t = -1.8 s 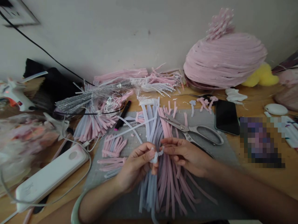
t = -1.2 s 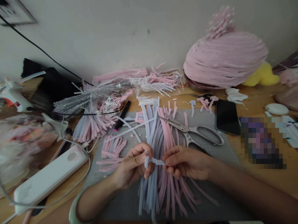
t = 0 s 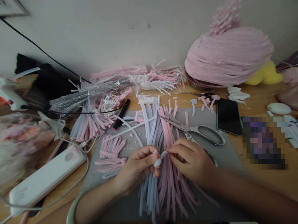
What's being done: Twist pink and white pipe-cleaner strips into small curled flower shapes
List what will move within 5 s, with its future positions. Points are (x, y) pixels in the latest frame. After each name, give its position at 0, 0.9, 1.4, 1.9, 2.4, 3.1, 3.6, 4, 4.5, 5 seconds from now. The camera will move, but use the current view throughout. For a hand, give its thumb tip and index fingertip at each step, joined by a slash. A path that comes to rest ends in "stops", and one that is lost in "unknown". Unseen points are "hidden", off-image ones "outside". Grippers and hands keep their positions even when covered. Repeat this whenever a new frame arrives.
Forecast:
pale blue pipe-cleaner flower: (158, 161) (160, 158) (160, 159) (161, 159) (159, 155) (167, 167) (226, 100) (229, 98) (232, 103) (235, 107)
small pale blue pipe-cleaner flower: (194, 105) (194, 105) (194, 105) (194, 105) (194, 105) (194, 105) (194, 105) (204, 99) (210, 88) (210, 88)
left hand: (159, 155)/(158, 158) (160, 156)/(158, 161) (161, 156)/(158, 159) (164, 158)/(161, 160) (159, 150)/(157, 159) (174, 169)/(166, 170) (198, 97)/(195, 104) (197, 103)/(197, 105) (226, 107)/(224, 112) (230, 111)/(224, 118)
right hand: (171, 153)/(165, 155) (163, 162)/(162, 161) (163, 161)/(164, 162) (164, 162)/(166, 165) (162, 156)/(162, 161) (174, 157)/(163, 155) (228, 111)/(211, 116) (231, 105)/(217, 105) (241, 104)/(226, 108) (234, 112)/(231, 110)

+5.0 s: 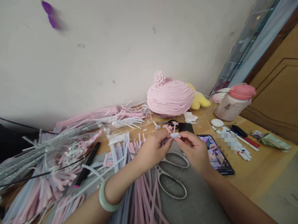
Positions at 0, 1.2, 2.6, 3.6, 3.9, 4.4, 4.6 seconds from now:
pale blue pipe-cleaner flower: (175, 136) (171, 135) (174, 141) (171, 145) (171, 138) stops
left hand: (172, 139)/(171, 146) (168, 135)/(172, 142) (178, 140)/(173, 139) (175, 151)/(175, 146) (177, 141)/(173, 140) (174, 135)/(172, 142) (176, 140)/(172, 140)
right hand: (176, 139)/(175, 138) (181, 138)/(176, 135) (175, 142)/(171, 146) (172, 146)/(177, 155) (174, 140)/(175, 150) (176, 138)/(173, 141) (177, 140)/(174, 143)

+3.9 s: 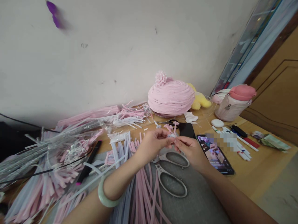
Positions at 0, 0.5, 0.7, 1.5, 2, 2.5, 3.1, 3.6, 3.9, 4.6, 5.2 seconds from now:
pale blue pipe-cleaner flower: (172, 137) (173, 137) (174, 136) (174, 141) (173, 137) (172, 131) (158, 128) (155, 124) (158, 125) (151, 128) (155, 129)
pink pipe-cleaner flower: (168, 127) (168, 127) (168, 127) (168, 127) (168, 127) (168, 127) (165, 126) (162, 125) (163, 126) (166, 127) (166, 130)
left hand: (178, 140)/(174, 139) (175, 134)/(173, 141) (177, 139)/(173, 139) (176, 138)/(172, 145) (177, 137)/(172, 138) (158, 122)/(162, 127) (162, 130)/(162, 130) (156, 128)/(157, 126) (158, 129)/(160, 125) (151, 134)/(152, 128) (135, 161)/(128, 170)
right hand: (175, 139)/(176, 149) (177, 137)/(174, 140) (178, 139)/(175, 142) (178, 141)/(173, 141) (177, 140)/(174, 139) (178, 134)/(175, 132) (166, 127)/(165, 127) (167, 124)/(162, 124) (164, 125)/(160, 123) (168, 127)/(165, 127) (143, 168)/(153, 168)

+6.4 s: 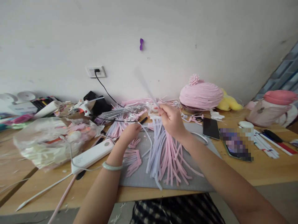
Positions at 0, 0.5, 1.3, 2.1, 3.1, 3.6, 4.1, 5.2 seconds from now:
pale blue pipe-cleaner strip: (152, 96) (154, 124) (155, 126) (158, 131) (161, 139) (155, 128) (158, 132) (157, 124)
left hand: (142, 129)/(141, 132) (154, 123)/(153, 131) (154, 124)/(152, 130) (158, 132)/(156, 135) (161, 141)/(160, 142) (150, 124)/(150, 124) (156, 133)/(156, 133) (152, 126)/(152, 126)
right hand: (159, 109)/(153, 111) (155, 128)/(153, 133) (156, 129)/(155, 135) (163, 131)/(161, 135) (165, 135)/(165, 138) (159, 129)/(161, 137) (166, 131)/(164, 134) (162, 127)/(163, 133)

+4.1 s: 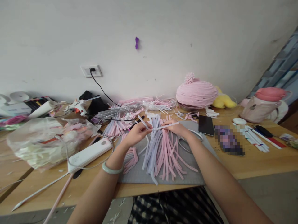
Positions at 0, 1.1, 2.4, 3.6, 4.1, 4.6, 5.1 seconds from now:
pale blue pipe-cleaner strip: (154, 129) (153, 122) (158, 133) (159, 137) (154, 121) (155, 125) (158, 127)
left hand: (152, 130)/(152, 130) (148, 123)/(148, 123) (154, 133)/(154, 135) (154, 137)/(154, 139) (148, 123)/(148, 126) (149, 127)/(144, 131) (152, 131)/(153, 137)
right hand: (162, 128)/(160, 131) (159, 125)/(159, 130) (163, 130)/(163, 132) (166, 136)/(167, 137) (161, 120)/(159, 120) (164, 126)/(164, 126) (164, 125)/(163, 126)

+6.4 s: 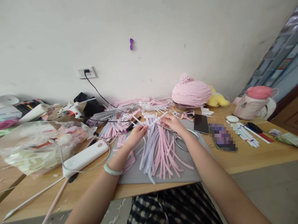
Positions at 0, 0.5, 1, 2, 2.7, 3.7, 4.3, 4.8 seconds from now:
pale blue pipe-cleaner strip: (153, 123) (151, 123) (151, 123) (157, 127) (159, 123) (157, 133) (158, 128) (158, 130)
left hand: (148, 126)/(146, 133) (148, 125)/(146, 133) (147, 125)/(146, 134) (150, 132)/(148, 134) (153, 134)/(152, 120) (159, 140)/(161, 142) (155, 130)/(153, 125) (158, 132)/(156, 130)
right hand: (161, 119)/(161, 122) (207, 134)/(220, 130) (208, 133)/(223, 125) (168, 122)/(170, 123) (168, 122)/(168, 122) (158, 127)/(157, 121) (167, 120)/(170, 119) (163, 125)/(160, 123)

